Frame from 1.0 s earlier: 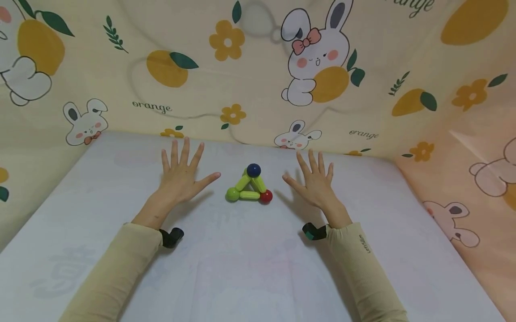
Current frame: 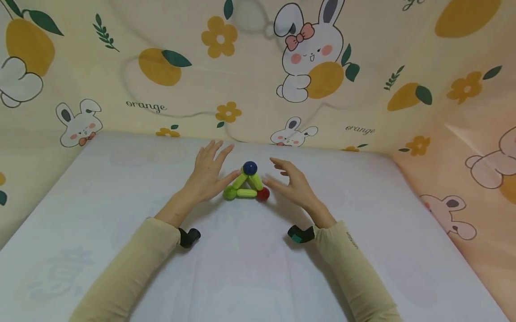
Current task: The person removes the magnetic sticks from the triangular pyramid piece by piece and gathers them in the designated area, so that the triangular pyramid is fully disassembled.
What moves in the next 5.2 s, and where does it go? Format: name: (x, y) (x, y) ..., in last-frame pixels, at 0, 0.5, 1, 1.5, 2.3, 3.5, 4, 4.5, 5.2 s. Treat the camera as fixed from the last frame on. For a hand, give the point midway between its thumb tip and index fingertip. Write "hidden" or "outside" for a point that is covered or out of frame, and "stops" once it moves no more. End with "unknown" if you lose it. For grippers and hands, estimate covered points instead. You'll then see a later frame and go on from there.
dark blue magnetic ball: (250, 167) (250, 167) (251, 167) (250, 168) (228, 162) (216, 185) stops
red magnetic ball: (263, 194) (263, 194) (263, 194) (263, 192) (263, 188) (271, 187) stops
green magnetic ball: (230, 193) hidden hidden hidden (231, 195) (243, 202) stops
blue magnetic stick: hidden hidden hidden hidden (236, 167) (229, 180) stops
lime green magnetic stick: (239, 181) hidden hidden hidden (230, 180) (229, 194) stops
lime green magnetic stick: (257, 182) (257, 182) (256, 180) (256, 180) (271, 177) (286, 188) stops
lime green magnetic stick: (247, 193) (247, 193) (247, 193) (247, 193) (247, 191) (258, 195) (257, 194) (257, 194) hidden
lime green magnetic stick: hidden hidden hidden hidden (237, 181) (243, 188) stops
left hand: (241, 159) (253, 163) (259, 165) (256, 166) (236, 160) (221, 184) stops
right hand: (273, 169) (263, 177) (259, 180) (260, 182) (274, 179) (292, 189) (291, 191) (278, 178) (242, 184)

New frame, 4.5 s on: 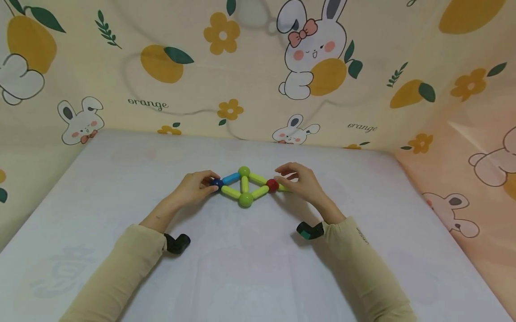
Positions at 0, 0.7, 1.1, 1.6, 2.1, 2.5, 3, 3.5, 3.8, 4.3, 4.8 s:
dark blue magnetic ball: (218, 183) (217, 184) (217, 185) (217, 184) (216, 183) (215, 183) (215, 183) (216, 184) (216, 183) (207, 168) (201, 155)
lime green magnetic stick: (285, 189) (285, 189) (288, 188) (289, 189) (290, 186) (290, 186) (292, 187) (294, 187) stops
left hand: (222, 182) (223, 183) (222, 182) (223, 181) (222, 181) (223, 181) (222, 181) (222, 181) (222, 181) (213, 166) (206, 153)
right hand: (281, 176) (244, 182) (235, 192) (236, 197) (241, 192) (239, 177) (238, 177) (241, 174) (248, 173) (256, 175) (261, 177)

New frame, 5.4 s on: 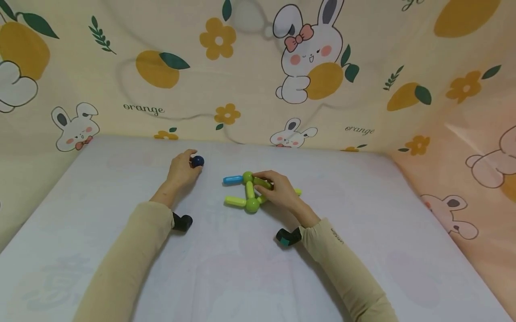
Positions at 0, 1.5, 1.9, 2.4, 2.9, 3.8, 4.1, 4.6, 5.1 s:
blue magnetic stick: (233, 180) (233, 180) (233, 180) (227, 186) (202, 188) (195, 181) stops
left hand: (203, 159) (234, 178) (234, 180) (226, 184) (202, 186) (195, 180) (193, 179) (203, 178) (220, 190)
right hand: (259, 181) (251, 175) (251, 175) (252, 174) (252, 174) (252, 174) (255, 172) (259, 178) (259, 192)

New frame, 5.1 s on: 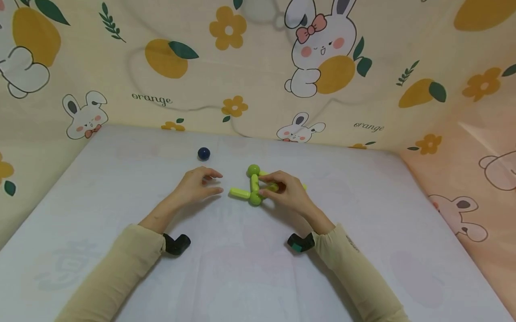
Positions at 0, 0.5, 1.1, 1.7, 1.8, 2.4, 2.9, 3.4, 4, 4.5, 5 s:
green magnetic ball: (256, 199) (256, 197) (256, 195) (255, 192) (255, 192) (261, 189) (262, 189) (261, 192) (256, 201) (255, 210) (256, 210)
green magnetic ball: (253, 170) (253, 170) (255, 168) (257, 166) (257, 166) (265, 164) (265, 164) (262, 166) (253, 173) (246, 180) (247, 180)
lime green magnetic stick: (239, 193) (240, 193) (240, 194) (240, 193) (240, 193) (227, 196) (205, 184) (197, 184) stops
lime green magnetic stick: (271, 189) (269, 191) (269, 191) (268, 188) (268, 188) (274, 187) (274, 187) (273, 189) (268, 196) (266, 203) (266, 201)
lime green magnetic stick: (255, 183) (255, 183) (256, 181) (256, 178) (256, 177) (263, 176) (263, 176) (262, 178) (254, 186) (250, 194) (251, 195)
lime green magnetic stick: (264, 175) (264, 175) (266, 174) (267, 172) (267, 172) (274, 170) (274, 171) (273, 172) (266, 178) (261, 184) (261, 186)
left hand: (226, 183) (240, 190) (240, 193) (239, 192) (239, 192) (225, 195) (204, 184) (197, 183) (196, 179) (222, 174) (244, 175)
right hand: (265, 186) (262, 196) (260, 196) (260, 191) (260, 191) (267, 188) (267, 189) (266, 192) (261, 201) (261, 209) (268, 184)

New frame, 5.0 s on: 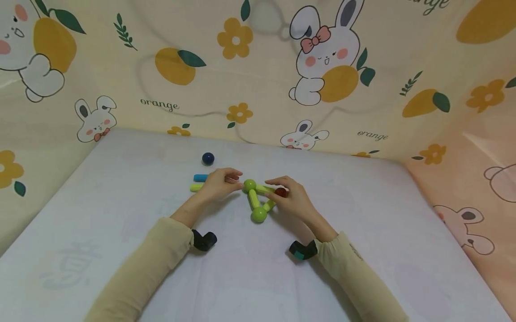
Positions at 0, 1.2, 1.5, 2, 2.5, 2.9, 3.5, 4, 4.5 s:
green magnetic ball: (259, 215) (261, 215) (262, 216) (265, 215) (268, 217) (269, 217) (279, 218) stops
green magnetic ball: (250, 185) (248, 187) (247, 187) (245, 188) (243, 193) (243, 194) (246, 195) (246, 188) (246, 171)
lime green magnetic stick: (268, 206) (270, 205) (270, 204) (273, 204) (274, 203) (274, 205) (282, 208) stops
lime green magnetic stick: (254, 199) (254, 201) (254, 201) (255, 201) (254, 204) (256, 205) (266, 208) stops
left hand: (247, 180) (255, 184) (254, 185) (252, 188) (249, 192) (250, 193) (252, 194) (252, 187) (252, 170)
right hand: (271, 189) (271, 188) (270, 187) (273, 187) (263, 201) (263, 207) (273, 211) stops

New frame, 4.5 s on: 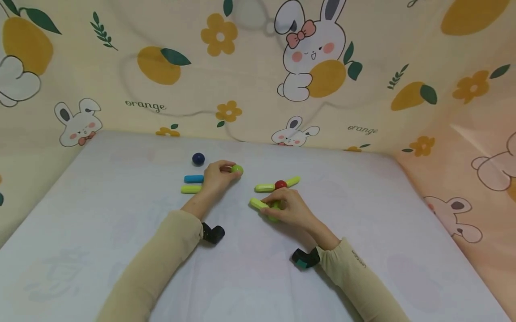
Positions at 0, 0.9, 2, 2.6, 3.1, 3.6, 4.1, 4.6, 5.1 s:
green magnetic ball: (273, 216) (272, 215) (272, 214) (272, 213) (266, 209) (264, 207) stops
lime green magnetic stick: (293, 182) (293, 182) (293, 182) (293, 182) (301, 188) stops
lime green magnetic stick: (259, 206) (258, 206) (258, 206) (257, 205) (250, 204) (247, 204) (244, 210) (223, 207) (189, 201)
left hand: (243, 169) (242, 162) (251, 188) (259, 201) (253, 204) (250, 203) (246, 208) (224, 206) (193, 200)

